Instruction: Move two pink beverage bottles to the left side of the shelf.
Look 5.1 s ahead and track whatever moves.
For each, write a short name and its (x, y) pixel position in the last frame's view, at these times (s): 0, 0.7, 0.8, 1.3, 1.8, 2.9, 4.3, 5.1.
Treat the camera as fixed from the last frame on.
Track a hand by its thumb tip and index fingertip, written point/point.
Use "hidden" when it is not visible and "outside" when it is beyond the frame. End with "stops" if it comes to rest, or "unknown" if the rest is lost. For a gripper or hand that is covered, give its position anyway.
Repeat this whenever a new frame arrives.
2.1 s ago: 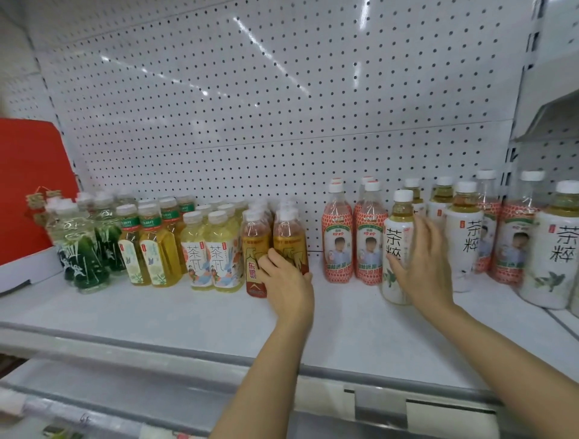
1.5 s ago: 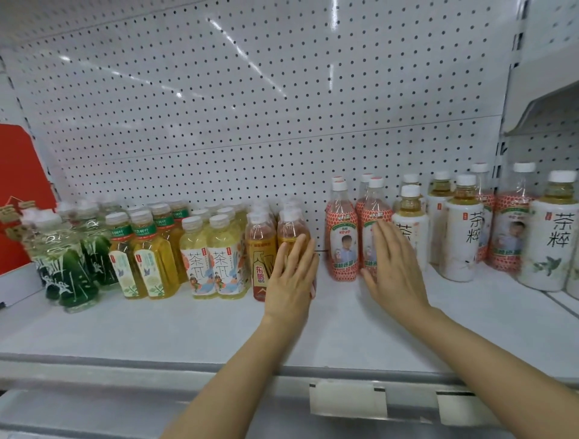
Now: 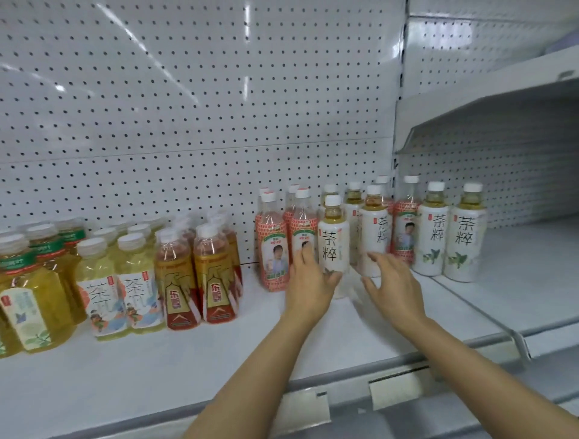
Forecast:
white-label tea bottle: (432, 233) (432, 233) (432, 233) (432, 233) (430, 230) (364, 250) stops
white-label tea bottle: (466, 236) (466, 236) (466, 236) (513, 218) (514, 234) (423, 247) (386, 241) (386, 241)
pink patterned drink bottle: (406, 224) (406, 224) (406, 224) (406, 224) (406, 224) (406, 224) (407, 223) (508, 234)
white-label tea bottle: (333, 246) (365, 235) (363, 234) (386, 225) (386, 225) (386, 225) hidden hidden
left hand: (338, 271)/(309, 243) (360, 254)/(333, 248) (357, 251)/(332, 246) (411, 225)/(386, 201) (445, 239)/(407, 231) (380, 267)/(348, 262) (375, 180)/(347, 161) (390, 184)/(379, 181)
right hand: (364, 280)/(370, 258) (442, 262)/(447, 235) (445, 263)/(450, 236) (442, 241)/(481, 215) (456, 253)/(474, 236) (387, 268)/(403, 238) (394, 222)/(409, 207) (502, 225)/(501, 208)

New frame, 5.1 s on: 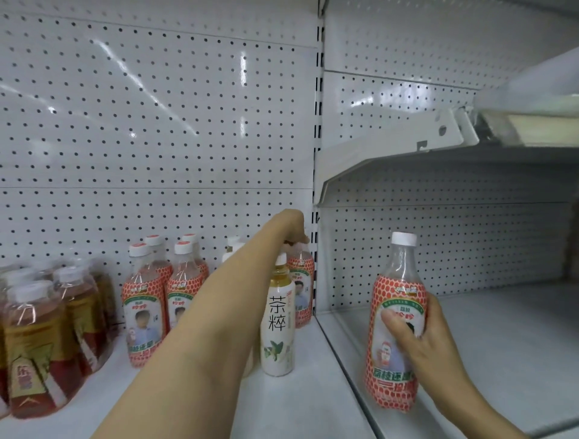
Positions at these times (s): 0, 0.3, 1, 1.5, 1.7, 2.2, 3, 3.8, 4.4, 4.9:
pink patterned drink bottle: (396, 326) (407, 349) (205, 413) (160, 363) (168, 354) (183, 323) (180, 318) (189, 321) stops
pink patterned drink bottle: (301, 281) (322, 251) outside outside (27, 402) (112, 333) (123, 325) stops
left hand: (307, 239)/(296, 235) (315, 182)/(308, 178) (85, 236)/(94, 233) (79, 287)/(84, 278) (122, 334)/(107, 302) (147, 380)/(116, 344) (141, 373)/(106, 331) (34, 410)/outside outside outside
right hand: (386, 315)/(397, 288) (396, 334)/(402, 308) (183, 402)/(230, 349) (131, 360)/(183, 315) (129, 382)/(186, 327) (155, 355)/(193, 327) (159, 353)/(195, 314) outside/(67, 312) (12, 316)/(89, 303) (10, 367)/(77, 294)

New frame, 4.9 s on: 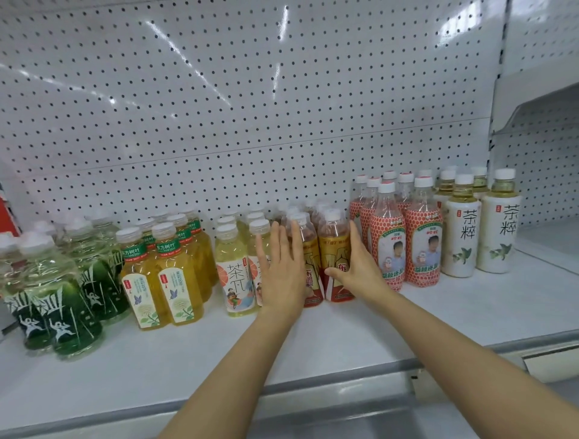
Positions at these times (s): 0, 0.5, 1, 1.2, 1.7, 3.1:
left hand: (305, 279)/(288, 219) (295, 277)/(295, 229) (243, 302)/(222, 248) (237, 304)/(221, 248) (168, 307)/(123, 252) (64, 341)/(4, 281)
right hand: (323, 268)/(352, 217) (333, 283)/(345, 224) (283, 275)/(259, 247) (283, 275)/(261, 246) (203, 294)/(175, 258) (75, 325)/(47, 287)

